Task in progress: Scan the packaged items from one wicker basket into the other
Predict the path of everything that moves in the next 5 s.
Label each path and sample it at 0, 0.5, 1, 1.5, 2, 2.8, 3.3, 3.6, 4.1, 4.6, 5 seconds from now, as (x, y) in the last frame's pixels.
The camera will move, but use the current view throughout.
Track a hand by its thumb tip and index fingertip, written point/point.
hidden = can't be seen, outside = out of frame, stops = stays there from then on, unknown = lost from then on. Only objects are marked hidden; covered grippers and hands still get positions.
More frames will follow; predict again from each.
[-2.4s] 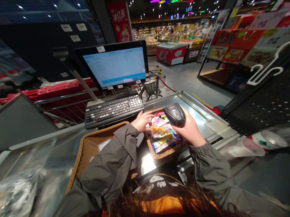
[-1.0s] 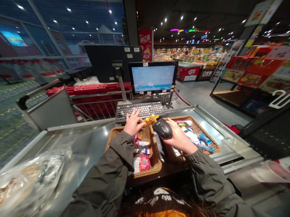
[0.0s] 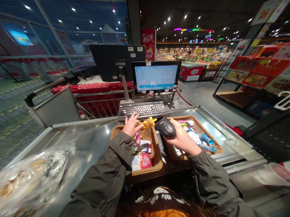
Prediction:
black handheld barcode scanner: (166, 128) (159, 130) (155, 130) (158, 130) (173, 127) (208, 124) (207, 124) (204, 124) (183, 128) (179, 129) (179, 129)
yellow-orange candy packet: (149, 123) (142, 131) (143, 140) (146, 140) stops
yellow candy stick pack: hidden hidden hidden hidden hidden hidden (184, 130) (178, 117) (165, 112) stops
left hand: (143, 125)/(139, 128) (136, 134)/(134, 136) (137, 141)/(134, 143) (143, 139)/(141, 138) (154, 134)/(154, 133) (184, 147)/(183, 144) (182, 130)/(180, 130) (174, 118)/(173, 118) (161, 113)/(160, 113) stops
right hand: (166, 136)/(163, 123) (159, 138)/(157, 125) (155, 140)/(154, 126) (158, 139)/(156, 126) (173, 135)/(174, 121) (205, 132)/(208, 118) (203, 131)/(207, 118) (199, 132)/(203, 117) (182, 138)/(182, 120) (178, 139)/(178, 120) (178, 139)/(178, 121)

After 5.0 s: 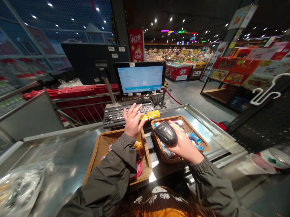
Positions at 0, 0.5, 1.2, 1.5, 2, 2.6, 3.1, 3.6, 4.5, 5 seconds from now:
black handheld barcode scanner: (166, 133) (163, 134) (146, 137) (138, 140) (131, 142) (175, 127) (191, 124) (191, 122) (165, 131) (160, 132)
yellow candy stick pack: (151, 115) (144, 119) (123, 136) (120, 145) (119, 152) stops
teal and pink flat packet: hidden hidden hidden hidden hidden (169, 132) (169, 132) (170, 130) (154, 113) (151, 113)
left hand: (146, 119)/(144, 117) (140, 122)/(138, 121) (118, 139)/(117, 139) (115, 147)/(115, 147) (115, 156)/(116, 153) (154, 147)/(153, 142) (169, 142)/(171, 143) (169, 136)/(169, 138) (143, 117)/(142, 120) (140, 119)/(140, 122)
right hand: (165, 144)/(164, 125) (163, 144)/(161, 125) (146, 147)/(142, 131) (138, 150)/(135, 134) (132, 152)/(129, 136) (170, 137)/(173, 119) (186, 133)/(190, 116) (186, 131)/(190, 115) (164, 140)/(163, 123) (160, 142)/(158, 126)

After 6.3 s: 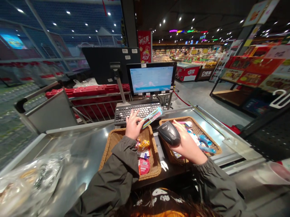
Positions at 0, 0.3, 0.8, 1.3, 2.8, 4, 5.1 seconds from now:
black handheld barcode scanner: (169, 133) (164, 134) (156, 136) (154, 138) (209, 125) (187, 129) (168, 133)
teal and pink flat packet: (152, 117) (143, 127) (139, 149) (143, 165) stops
pink and white striped flat packet: hidden hidden hidden hidden (182, 129) (170, 114) (153, 115)
left hand: (143, 121)/(143, 124) (135, 130)/(134, 133) (132, 146)/(130, 149) (137, 158)/(136, 158) (179, 139)/(178, 136) (164, 120)/(161, 115) (149, 123)/(146, 116)
right hand: (169, 143)/(167, 127) (164, 143)/(162, 128) (157, 146)/(152, 132) (153, 147)/(151, 134) (204, 131)/(209, 118) (183, 138)/(187, 120) (166, 143)/(167, 125)

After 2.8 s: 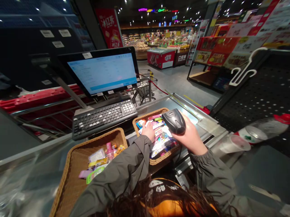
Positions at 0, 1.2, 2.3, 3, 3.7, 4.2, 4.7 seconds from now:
black handheld barcode scanner: (174, 121) (148, 134) (126, 146) (127, 150) (116, 155) (108, 158) (117, 158)
pink and white striped flat packet: (156, 125) (134, 116) (117, 121) (117, 124) (108, 145) (123, 161) (123, 161)
left hand: (155, 137)/(154, 133) (124, 128)/(121, 122) (103, 137)/(98, 129) (103, 140)/(98, 131) (95, 157)/(94, 152) (108, 168)/(110, 159) (114, 162)/(118, 157)
right hand: (170, 130)/(174, 114) (146, 146)/(147, 124) (126, 159)/(123, 136) (126, 163)/(124, 139) (116, 168)/(112, 147) (109, 172)/(105, 150) (117, 172)/(112, 152)

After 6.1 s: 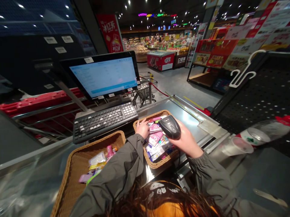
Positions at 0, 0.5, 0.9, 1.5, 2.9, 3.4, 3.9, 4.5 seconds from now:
black handheld barcode scanner: (170, 126) (162, 135) (143, 145) (132, 151) (117, 163) (110, 161) (111, 158) (158, 124)
long white stick pack with purple end: (155, 122) (149, 116) (139, 116) (130, 122) (108, 142) (103, 161) (103, 163) (103, 163)
left hand: (149, 131)/(150, 132) (135, 120)/(137, 121) (120, 124)/(123, 126) (108, 132)/(112, 132) (89, 151)/(94, 152) (88, 164)/(92, 164) unknown
right hand: (168, 136)/(168, 119) (160, 145)/(160, 125) (143, 156)/(141, 132) (132, 165)/(130, 141) (116, 177)/(113, 153) (109, 175)/(106, 152) (110, 171)/(108, 149) (154, 134)/(156, 119)

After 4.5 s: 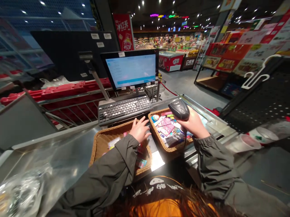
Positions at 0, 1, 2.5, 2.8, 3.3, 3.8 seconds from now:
black handheld barcode scanner: (179, 110) (186, 109) (188, 108) (184, 109) (164, 122) (153, 129)
white and orange candy egg: (155, 118) hidden (164, 112) (159, 104) (143, 113) (130, 120)
left hand: (150, 134)/(149, 132) (159, 123)/(159, 121) (165, 116)/(162, 112) (159, 106)/(157, 104) (142, 116)/(141, 109) (129, 124)/(128, 115)
right hand: (176, 118)/(177, 107) (183, 116)/(184, 104) (185, 115)/(185, 104) (181, 117)/(183, 103) (166, 131)/(159, 115) (157, 139)/(147, 125)

